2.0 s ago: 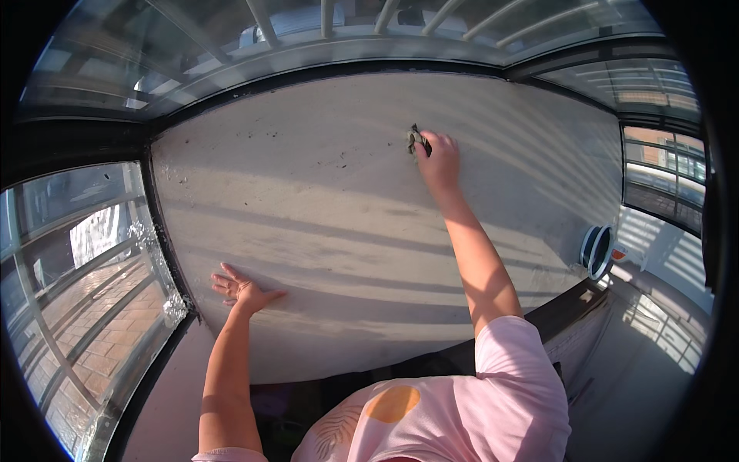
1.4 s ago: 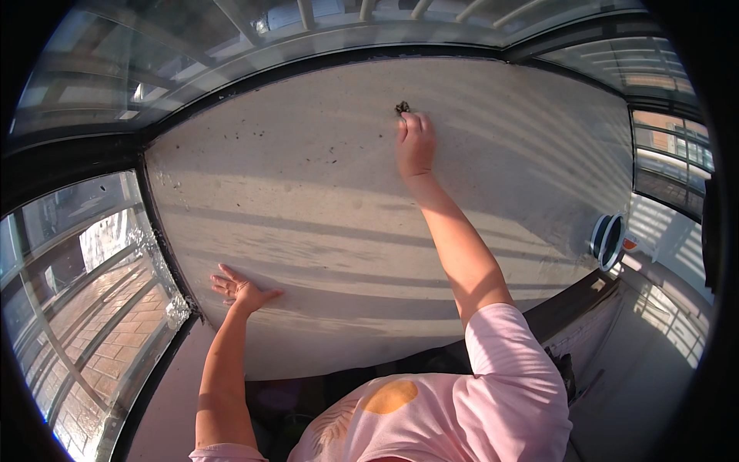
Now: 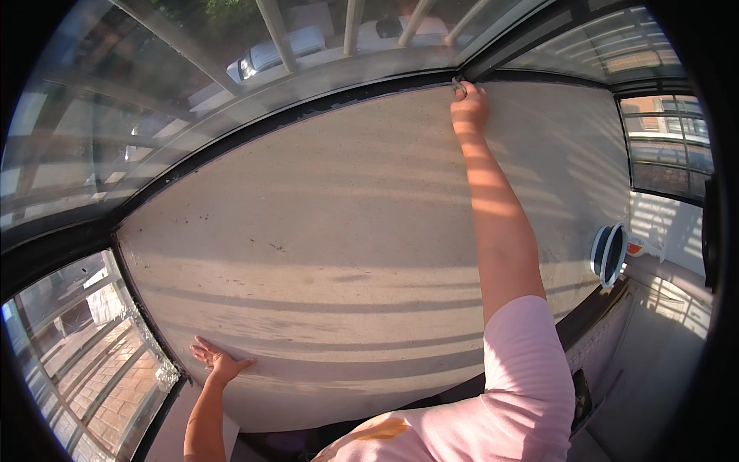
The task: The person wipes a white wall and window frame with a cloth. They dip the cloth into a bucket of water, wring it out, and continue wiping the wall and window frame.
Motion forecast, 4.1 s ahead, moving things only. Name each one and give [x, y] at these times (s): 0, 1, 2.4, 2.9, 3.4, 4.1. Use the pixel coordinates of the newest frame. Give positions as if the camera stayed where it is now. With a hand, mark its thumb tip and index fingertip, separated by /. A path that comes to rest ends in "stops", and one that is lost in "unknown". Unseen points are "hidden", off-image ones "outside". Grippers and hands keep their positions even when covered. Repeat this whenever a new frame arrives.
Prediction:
small gray-green cleaning cloth: [460, 88] [290, 122] [182, 285] [224, 265] [173, 214] [137, 221]
left hand: [252, 359]/[194, 338] [261, 361]/[201, 340] [271, 352]/[208, 334] [253, 382]/[211, 367] [272, 364]/[213, 361] [276, 368]/[216, 364]
right hand: [453, 89]/[454, 82] [299, 131]/[290, 124] [193, 284]/[184, 282] [235, 267]/[224, 264] [179, 212]/[172, 207] [138, 224]/[135, 215]

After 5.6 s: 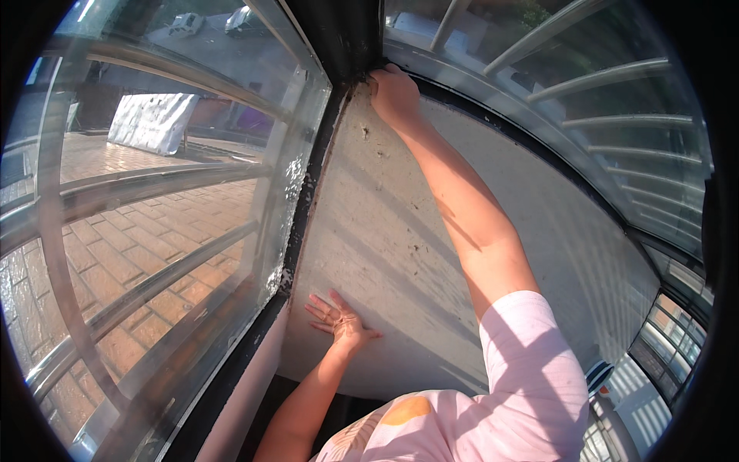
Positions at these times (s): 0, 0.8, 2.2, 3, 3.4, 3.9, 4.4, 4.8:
small gray-green cleaning cloth: [371, 84] [368, 76] [349, 80] [351, 110] [338, 80] [365, 102] [355, 86] [329, 92]
right hand: [376, 81]/[372, 75] [375, 83]/[373, 78] [372, 59]/[364, 64] [365, 87]/[367, 95] [345, 62]/[349, 54] [367, 90]/[367, 80] [358, 87]/[359, 85] [330, 76]/[333, 65]

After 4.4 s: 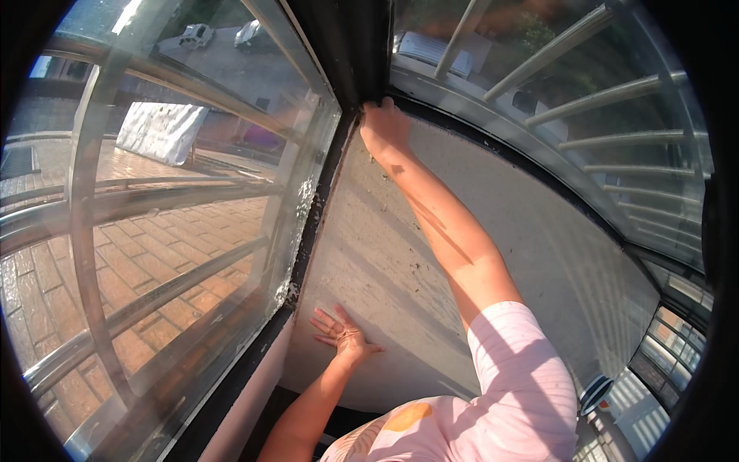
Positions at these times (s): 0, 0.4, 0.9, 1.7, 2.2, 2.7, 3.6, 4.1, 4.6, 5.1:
small gray-green cleaning cloth: [365, 110] [342, 117] [338, 136] [360, 240] [379, 260] [384, 274] [339, 284] [455, 345] [400, 254] [458, 341]
right hand: [368, 111]/[368, 109] [344, 102]/[347, 92] [347, 118]/[347, 112] [369, 238]/[362, 234] [389, 259]/[383, 256] [396, 265]/[385, 265] [351, 280]/[339, 286] [459, 343]/[451, 347] [410, 253]/[394, 255] [461, 339]/[453, 343]

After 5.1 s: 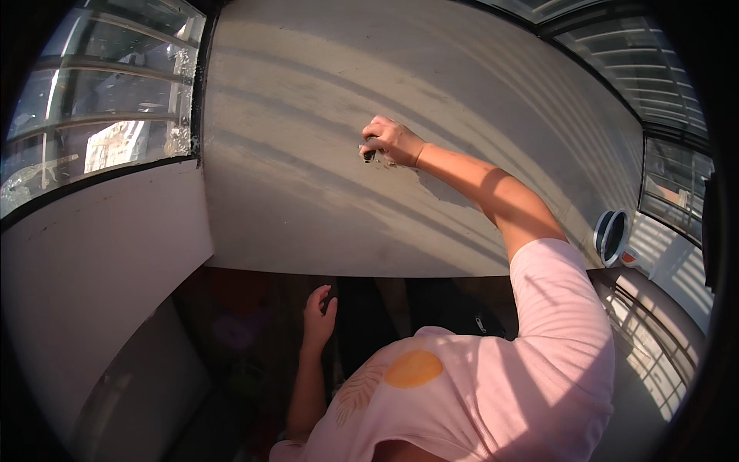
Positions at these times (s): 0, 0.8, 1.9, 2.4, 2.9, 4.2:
small gray-green cleaning cloth: [371, 151] [494, 209] [454, 210] [534, 194] [528, 208] [513, 216]
left hand: [332, 299]/[327, 287] [363, 312]/[358, 300] [372, 296]/[369, 282] [426, 303]/[422, 291] [516, 236]/[525, 219] [468, 257]/[467, 245]
right hand: [374, 149]/[365, 155] [493, 205]/[490, 208] [458, 236]/[459, 236] [540, 199]/[534, 194] [534, 208]/[531, 198] [513, 224]/[514, 220]

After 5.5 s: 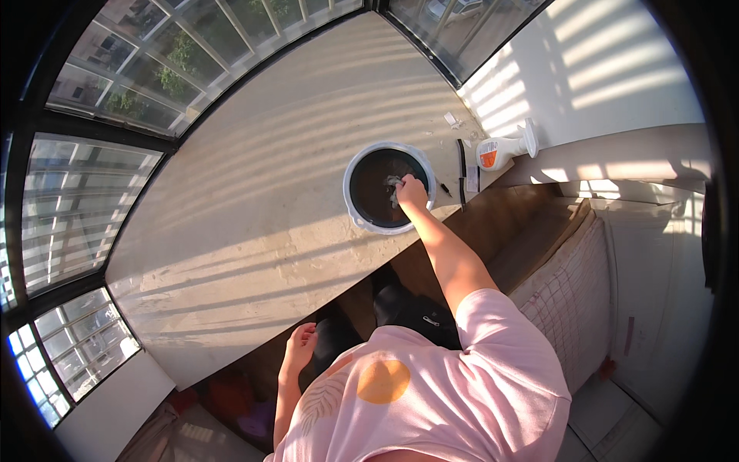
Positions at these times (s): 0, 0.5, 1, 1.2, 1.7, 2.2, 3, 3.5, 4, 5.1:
small gray-green cleaning cloth: [395, 188] [396, 183] [405, 188] [397, 192] [395, 194] [377, 182] [388, 181] [397, 189] [395, 191] [395, 202]
left hand: [313, 334]/[311, 325] [344, 262]/[344, 256] [388, 207]/[388, 205] [385, 205]/[385, 207] [380, 193]/[377, 192] [379, 180]/[385, 182] [371, 195]/[370, 195] [392, 187]/[392, 181] [393, 187]/[389, 176] [389, 192]/[387, 203]
right hand: [396, 185]/[402, 181] [401, 178]/[405, 181] [403, 190]/[407, 182] [399, 191]/[402, 184] [408, 192]/[409, 180] [379, 192]/[382, 189] [391, 187]/[391, 176] [400, 182]/[395, 172] [387, 203]/[388, 204] [392, 196]/[396, 196]

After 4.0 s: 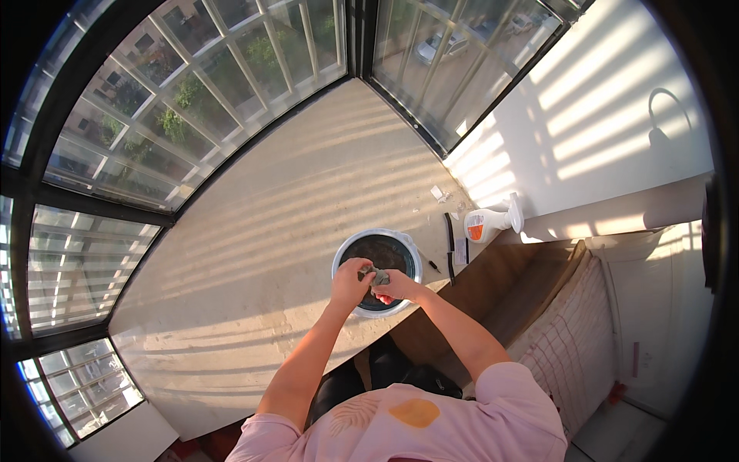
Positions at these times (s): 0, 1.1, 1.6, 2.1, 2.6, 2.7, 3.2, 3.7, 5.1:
small gray-green cleaning cloth: [376, 277] [379, 283] [368, 268] [219, 378] [169, 407] [162, 413] [135, 421] [150, 426] [138, 408]
left hand: [374, 274]/[370, 263] [372, 273]/[371, 285] [361, 266]/[355, 263] [223, 387]/[207, 366] [177, 419]/[178, 411] [181, 418]/[183, 413] [164, 411]/[170, 405] [163, 403]/[167, 403] [134, 401]/[138, 400]
right hand: [368, 289]/[370, 288] [375, 278]/[379, 277] [365, 276]/[362, 262] [225, 377]/[223, 366] [163, 408]/[160, 400] [156, 406]/[151, 398] [125, 419]/[124, 411] [130, 450]/[129, 447] [145, 423]/[142, 418]

